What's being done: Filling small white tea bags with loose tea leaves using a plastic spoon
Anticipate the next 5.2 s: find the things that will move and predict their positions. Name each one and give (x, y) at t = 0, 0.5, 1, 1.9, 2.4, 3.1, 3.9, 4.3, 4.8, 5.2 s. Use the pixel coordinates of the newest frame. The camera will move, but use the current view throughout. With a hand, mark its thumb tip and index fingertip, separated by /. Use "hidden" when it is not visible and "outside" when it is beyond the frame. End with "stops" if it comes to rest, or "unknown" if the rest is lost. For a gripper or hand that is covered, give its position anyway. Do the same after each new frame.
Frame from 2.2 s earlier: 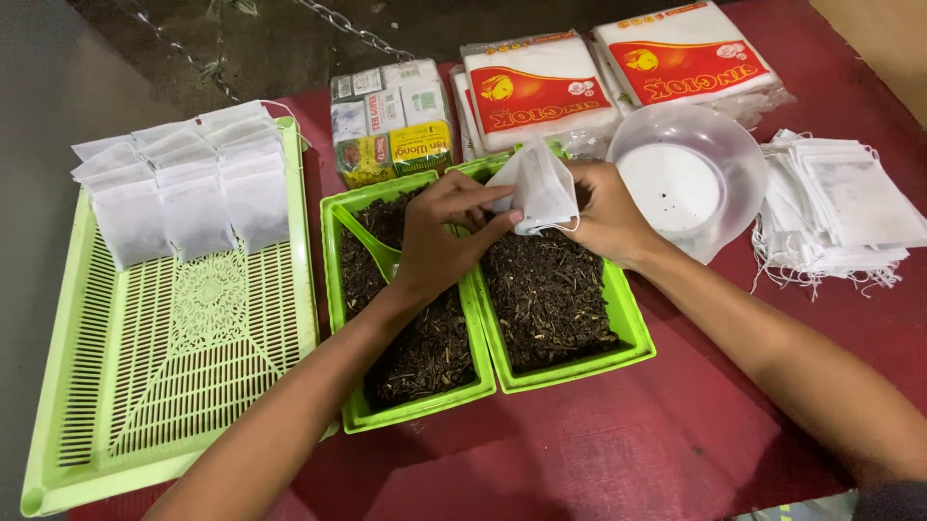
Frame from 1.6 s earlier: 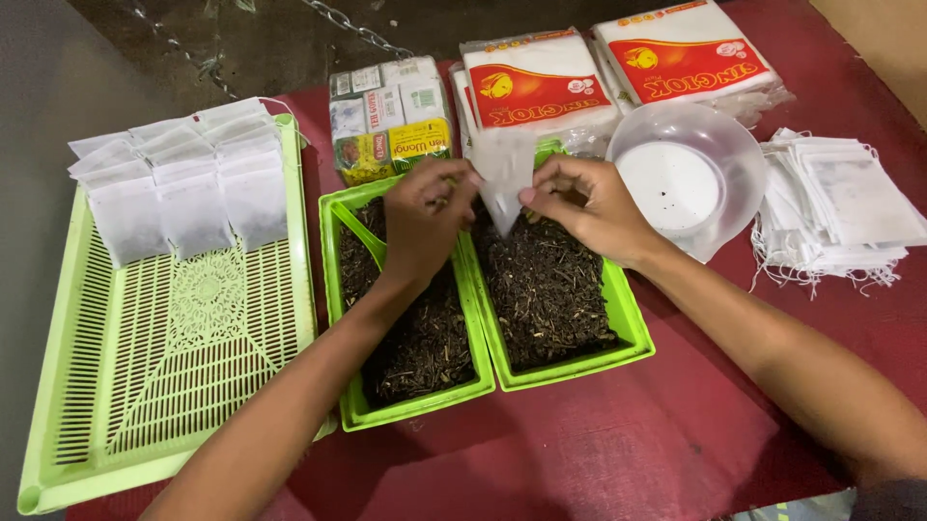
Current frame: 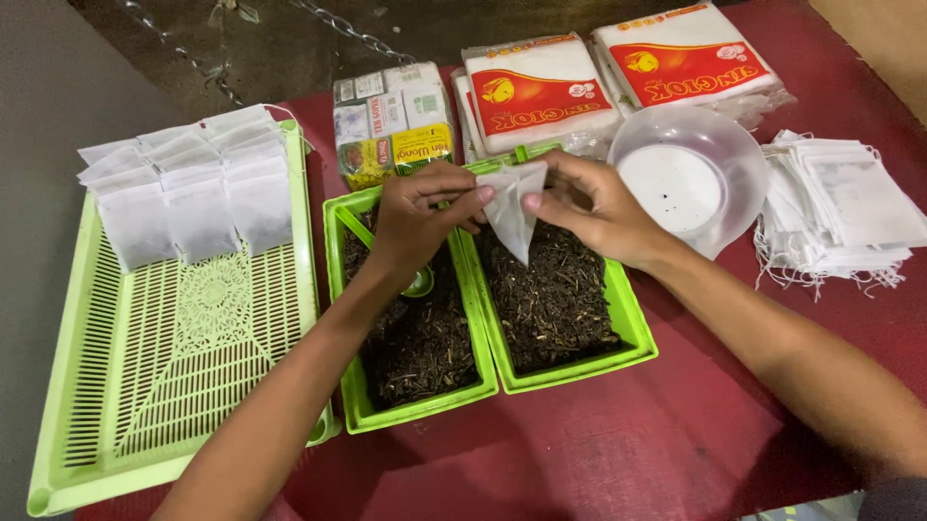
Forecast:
small white tea bag: (511, 205) (512, 210) (504, 230) (473, 173) stops
green plastic spoon: hidden hidden (519, 185) (519, 185) (520, 191) (546, 193) (547, 230) (556, 203) (531, 276) (530, 216)
left hand: (489, 192)/(486, 182) (487, 196)/(488, 188) (491, 202)/(493, 189) (446, 159)/(448, 143) (446, 159)/(449, 146) (442, 160)/(441, 145) (444, 159)/(444, 145) stops
right hand: (531, 206)/(514, 184) (533, 200)/(524, 159) (528, 222)/(522, 215) (533, 219)/(534, 185) (531, 215)/(523, 166) (554, 184)/(540, 167) (551, 218)/(534, 201) (564, 190)/(551, 180) (541, 259)/(494, 235) (542, 201)/(526, 190)

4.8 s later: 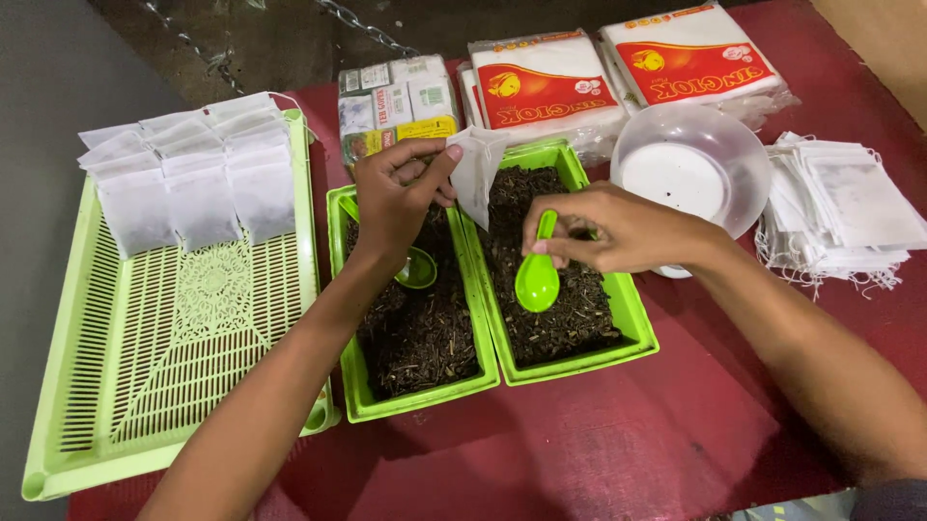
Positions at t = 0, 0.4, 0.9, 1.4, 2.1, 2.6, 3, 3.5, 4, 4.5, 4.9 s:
small white tea bag: (477, 171) (478, 172) (475, 171) (478, 163) (477, 162) (473, 151) (472, 162) (477, 167) (493, 171) (493, 176) (503, 180)
green plastic spoon: (540, 266) (541, 207) (594, 256) (566, 213) (537, 205) (584, 148) (592, 175) (581, 188) (584, 195) (581, 197) (606, 150)
left hand: (454, 149)/(453, 142) (455, 149)/(455, 143) (451, 148)/(453, 143) (451, 145)/(450, 133) (449, 146)/(447, 134) (449, 150)/(451, 134) (450, 150)/(450, 140) (448, 146)/(450, 138) (464, 152)/(466, 138) (466, 159)/(464, 143) (479, 171)/(482, 156)
right hand: (548, 252)/(501, 227) (550, 194)/(534, 182) (588, 236)/(554, 227) (568, 202)/(552, 191) (546, 190)/(535, 175) (590, 128)/(591, 125) (602, 151)/(592, 137) (579, 177)/(585, 171) (586, 190)/(586, 179) (583, 194)/(584, 178) (606, 141)/(619, 132)

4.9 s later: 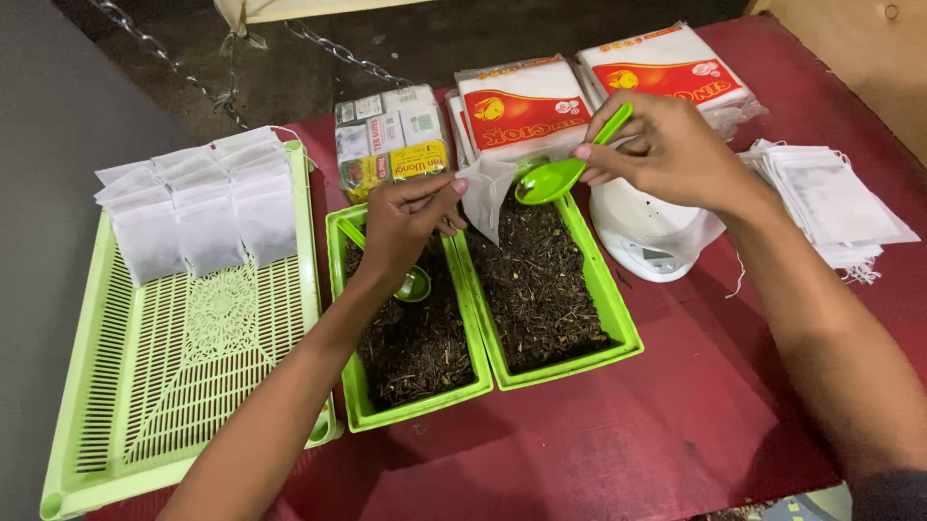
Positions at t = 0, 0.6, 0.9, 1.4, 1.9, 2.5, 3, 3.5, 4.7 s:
small white tea bag: (487, 197) (496, 213) (497, 218) (494, 210) (478, 200) (482, 202) (481, 206) (482, 201) (496, 213)
green plastic spoon: (571, 165) (562, 139) (550, 148) (546, 144) (553, 168) (549, 182) (545, 192) (552, 194) (541, 163)
right hand: (577, 157)/(588, 148) (577, 134)/(591, 118) (563, 153)/(572, 135) (559, 160)/(565, 144) (572, 171)/(568, 160) (563, 184)/(560, 170) (562, 194)/(556, 181) (562, 192)/(562, 182) (559, 184)/(554, 167)

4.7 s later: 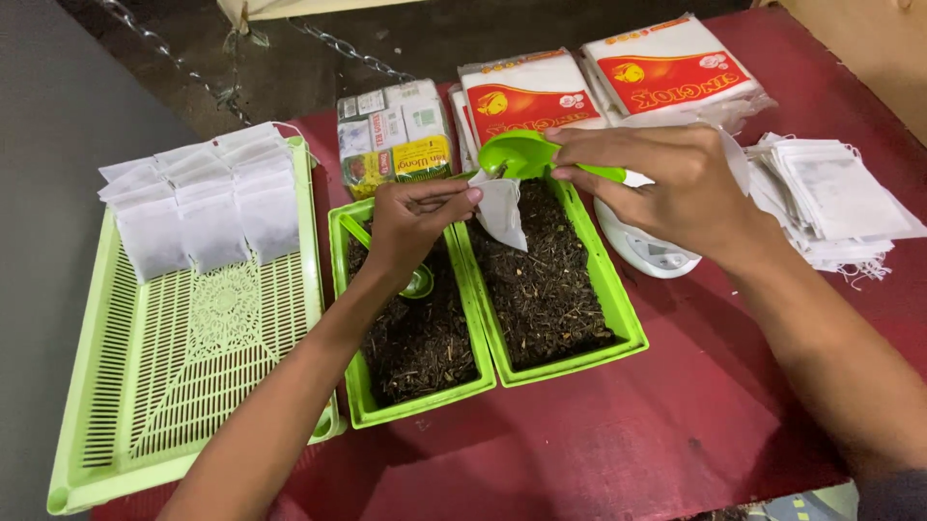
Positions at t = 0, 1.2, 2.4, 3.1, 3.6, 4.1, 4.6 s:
small white tea bag: (500, 208) (488, 203) (487, 203) (491, 188) (504, 208) (503, 211) (493, 197)
green plastic spoon: (545, 158) (573, 249) (541, 251) (560, 196) (566, 137) (553, 151) (578, 124)
left hand: (477, 198)/(475, 182) (466, 185)/(466, 177) (464, 180)/(464, 179) (471, 189)/(469, 175) (481, 198)/(481, 183) (477, 196)/(477, 180) (473, 190)/(468, 176)
right hand: (564, 179)/(558, 162) (570, 248)/(585, 245) (555, 252)/(541, 235) (582, 191)/(576, 173) (580, 144)/(590, 120) (574, 169)/(569, 155) (587, 127)/(605, 112)

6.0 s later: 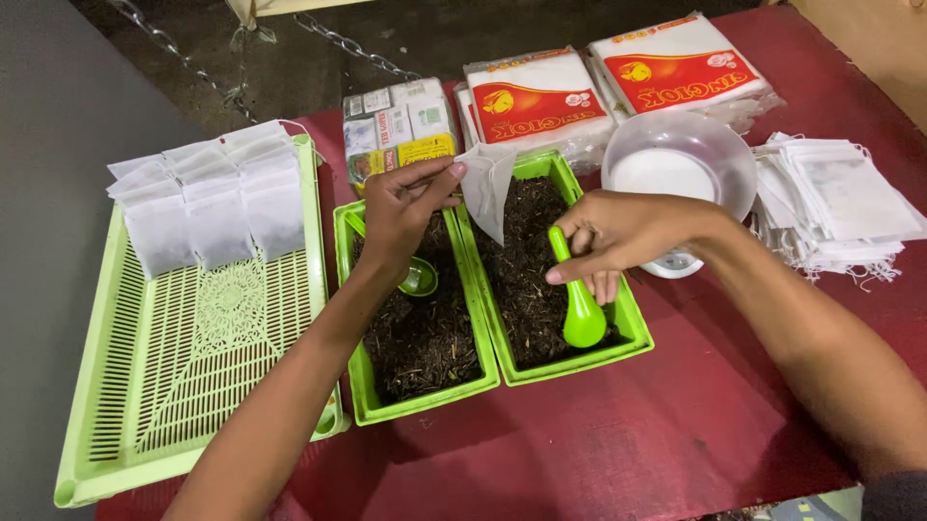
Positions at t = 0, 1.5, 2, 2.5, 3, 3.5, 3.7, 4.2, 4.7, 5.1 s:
small white tea bag: (485, 188) (467, 175) (468, 179) (467, 179) (460, 176) (469, 178) (471, 180) (476, 184) stops
green plastic spoon: (575, 292) (548, 205) (546, 231) (551, 182) (571, 170) (565, 158) (563, 167) (576, 170) (576, 180) (576, 188)
left hand: (461, 165)/(459, 153) (442, 151)/(438, 143) (442, 154)/(438, 144) (442, 155)/(437, 147) (436, 157)/(434, 145) (445, 165)/(445, 151) (448, 168)/(447, 153) (453, 166)/(452, 152) stops
right hand: (555, 285)/(571, 285) (547, 180)/(544, 177) (544, 202)/(535, 199) (554, 150)/(561, 160) (587, 155)/(585, 156) (579, 146)/(579, 137) (578, 156)/(584, 159) (592, 172)/(592, 155) (596, 183)/(592, 166) (588, 186)/(587, 169)

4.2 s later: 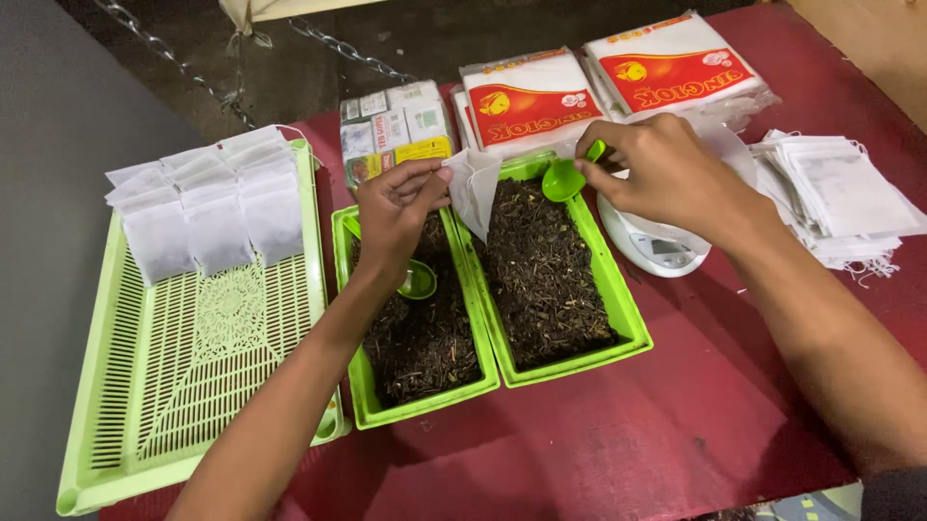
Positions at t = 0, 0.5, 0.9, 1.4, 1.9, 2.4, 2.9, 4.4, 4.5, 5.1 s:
small white tea bag: (472, 188) (477, 192) (477, 192) (481, 196) (486, 198) (486, 198) (495, 207) (468, 189) stops
green plastic spoon: (572, 172) (572, 183) (573, 191) (570, 183) (563, 189) (575, 166) (579, 123) (545, 175) stops
left hand: (449, 170)/(448, 157) (453, 175)/(450, 159) (452, 174)/(449, 160) (458, 176)/(455, 165) (463, 180)/(461, 172) (463, 186)/(460, 178) (472, 192)/(471, 183) (443, 164)/(440, 157) stops
right hand: (588, 174)/(587, 157) (592, 186)/(588, 168) (584, 189)/(583, 171) (583, 175)/(583, 167) (575, 183)/(575, 175) (590, 154)/(590, 150) (600, 119)/(603, 101) (567, 182)/(562, 174) (562, 192)/(557, 180) (565, 191)/(558, 181)

